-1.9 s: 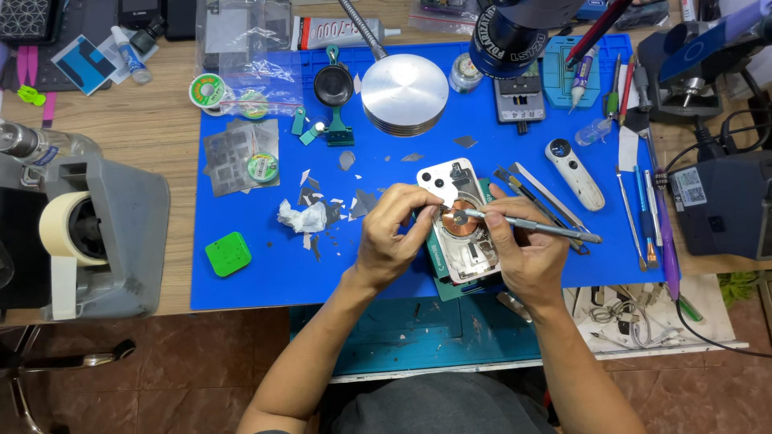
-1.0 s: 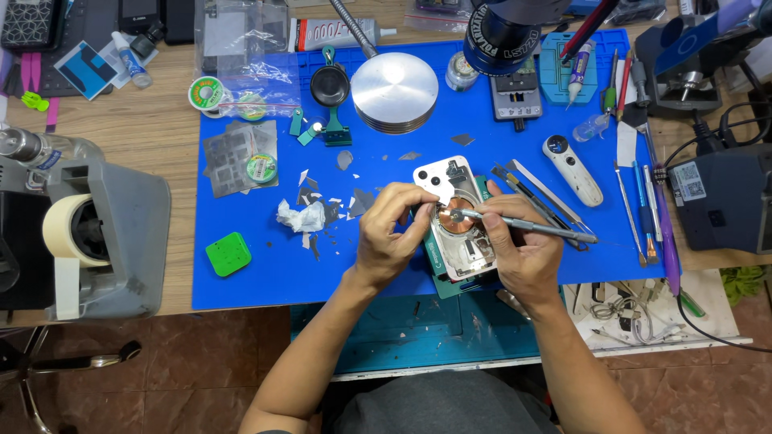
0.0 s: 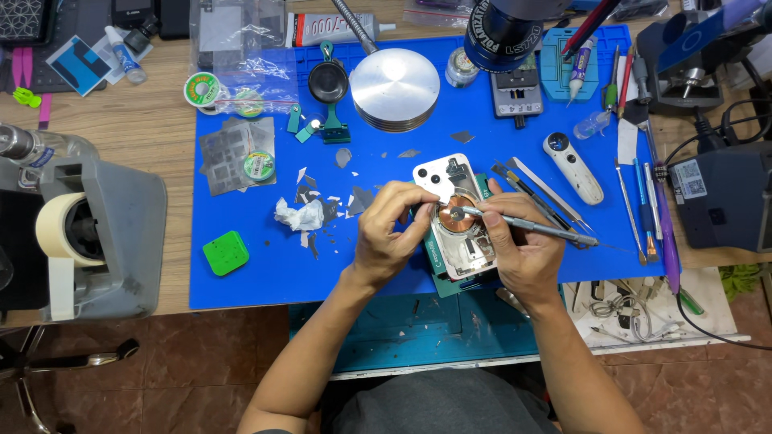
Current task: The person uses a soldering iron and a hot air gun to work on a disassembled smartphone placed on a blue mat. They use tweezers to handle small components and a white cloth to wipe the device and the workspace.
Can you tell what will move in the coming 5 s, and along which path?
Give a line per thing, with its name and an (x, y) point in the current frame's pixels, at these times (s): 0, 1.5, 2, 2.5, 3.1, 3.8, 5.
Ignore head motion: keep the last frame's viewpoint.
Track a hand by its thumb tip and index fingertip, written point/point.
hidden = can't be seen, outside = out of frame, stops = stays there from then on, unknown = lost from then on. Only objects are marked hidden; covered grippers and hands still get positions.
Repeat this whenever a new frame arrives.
silver metal craft knife: (528, 225) (566, 210) (574, 201) (579, 195) (596, 222) (577, 242) (532, 229)
left hand: (430, 201)/(435, 197) (430, 207)/(436, 196) (470, 227)/(475, 217) (468, 203)/(470, 205) (438, 219)/(436, 205) (437, 209)/(434, 207) (432, 204)/(438, 202)
right hand: (486, 207)/(482, 205) (533, 189)/(522, 175) (544, 182)/(530, 164) (545, 178)/(529, 162) (567, 197)/(564, 189) (524, 216)/(528, 205) (479, 211)/(479, 209)

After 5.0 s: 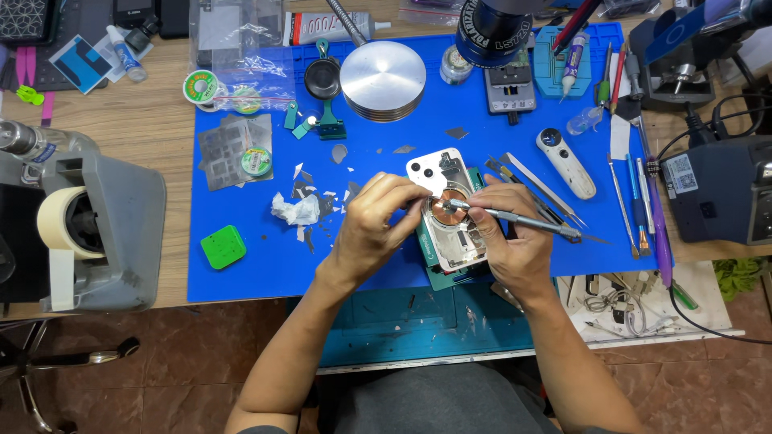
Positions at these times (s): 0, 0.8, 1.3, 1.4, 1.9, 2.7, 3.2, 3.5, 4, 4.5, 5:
silver metal craft knife: (521, 219) (518, 221) (514, 235) (512, 242) (494, 271) (530, 246) (538, 243) (535, 243) (548, 239) (517, 242) (508, 248)
left hand: (424, 197)/(430, 194) (421, 195)/(425, 191) (397, 211)/(402, 206) (393, 214)/(399, 209) (387, 233)/(399, 225) (404, 202)/(408, 188) (414, 206)/(425, 206) (412, 206)/(424, 191) (417, 210)/(423, 209) (416, 198)/(418, 195) (421, 192)/(420, 190)
right hand: (469, 203)/(470, 201) (465, 205)/(465, 203) (460, 214)/(460, 212) (456, 220)/(460, 216) (452, 241)/(450, 235) (481, 213)/(482, 206) (490, 210)/(493, 204) (485, 213)/(489, 206) (499, 208)/(502, 199) (471, 221)/(472, 216) (466, 222)/(468, 219)

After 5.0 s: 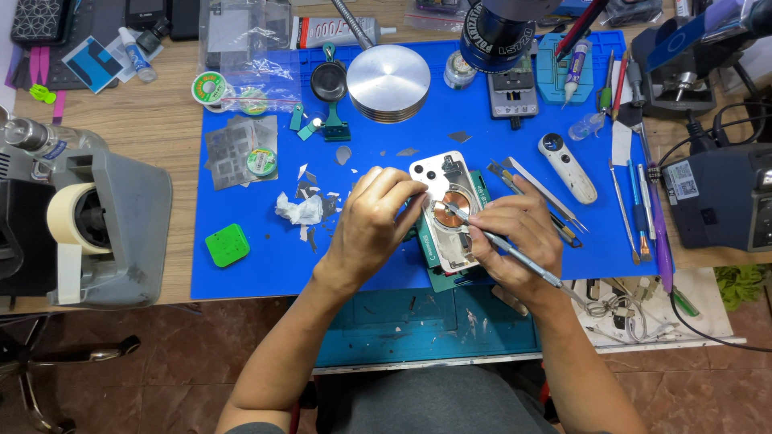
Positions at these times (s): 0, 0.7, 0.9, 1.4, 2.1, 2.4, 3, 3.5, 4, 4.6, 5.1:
silver metal craft knife: (509, 250) (508, 250) (507, 251) (506, 249) (506, 253) (506, 255) (503, 255) (542, 238) (503, 263) (497, 266) (495, 266)
left hand: (424, 194)/(423, 191) (427, 199)/(426, 196) (427, 201)/(426, 199) (427, 200)/(426, 198) (428, 199)/(426, 200) (429, 199)/(427, 199) (425, 197)/(426, 200) (421, 195)/(424, 199) (423, 195)/(418, 206) stops
right hand: (469, 224)/(471, 220) (467, 223)/(469, 221) (468, 221)/(469, 219) (466, 222)/(466, 220) (466, 225)/(467, 219) (464, 225)/(465, 219) (464, 225)/(465, 218) (488, 204)/(493, 198) (457, 230)/(468, 230) (455, 232)/(464, 233) (452, 229)/(461, 231)

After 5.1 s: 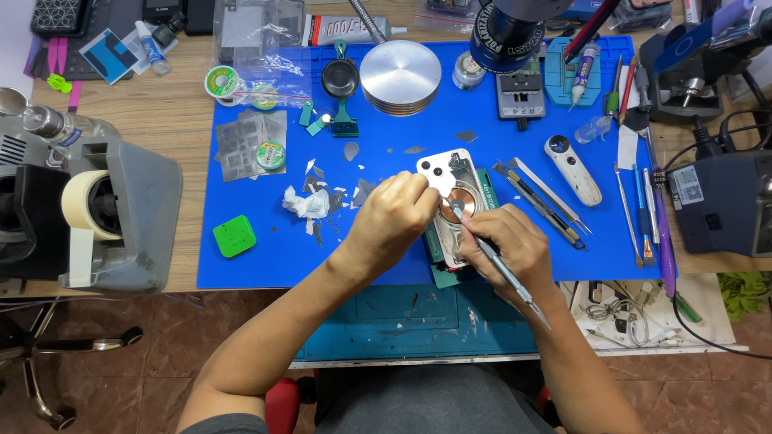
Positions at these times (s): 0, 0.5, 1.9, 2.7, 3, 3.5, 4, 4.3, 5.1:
silver metal craft knife: (498, 263) (497, 263) (510, 276) stops
black and teal hot air gun: hidden hidden outside outside outside (611, 185) (566, 153) (561, 151) (560, 143)
left hand: (428, 193)/(422, 205) (431, 195)/(424, 203) (415, 175)/(423, 160) (365, 210)/(375, 196) (433, 228)/(428, 221) (374, 202)/(382, 189) (363, 209)/(371, 198) stops
right hand: (457, 225)/(465, 228) (459, 223)/(464, 227) (730, 98)/outside unknown

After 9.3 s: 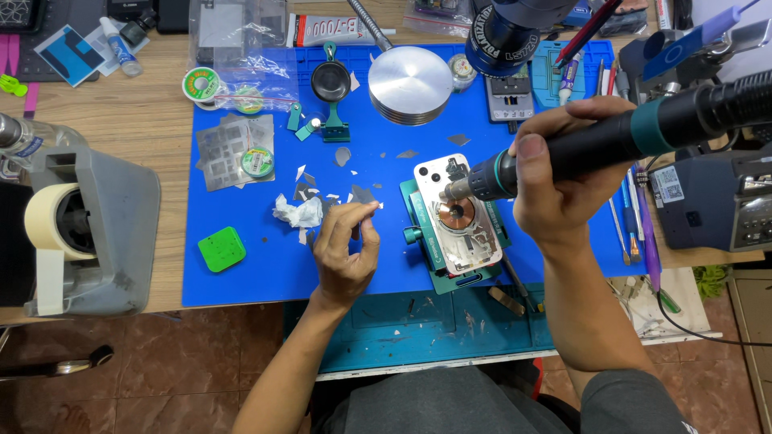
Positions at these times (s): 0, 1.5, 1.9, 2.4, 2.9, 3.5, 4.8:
silver metal craft knife: (515, 280) (515, 280) (515, 280) (515, 280) (515, 280) (515, 280) (598, 222)
right hand: (530, 135)/(579, 114) (535, 136)/(585, 114) (544, 132)/(597, 116) unknown

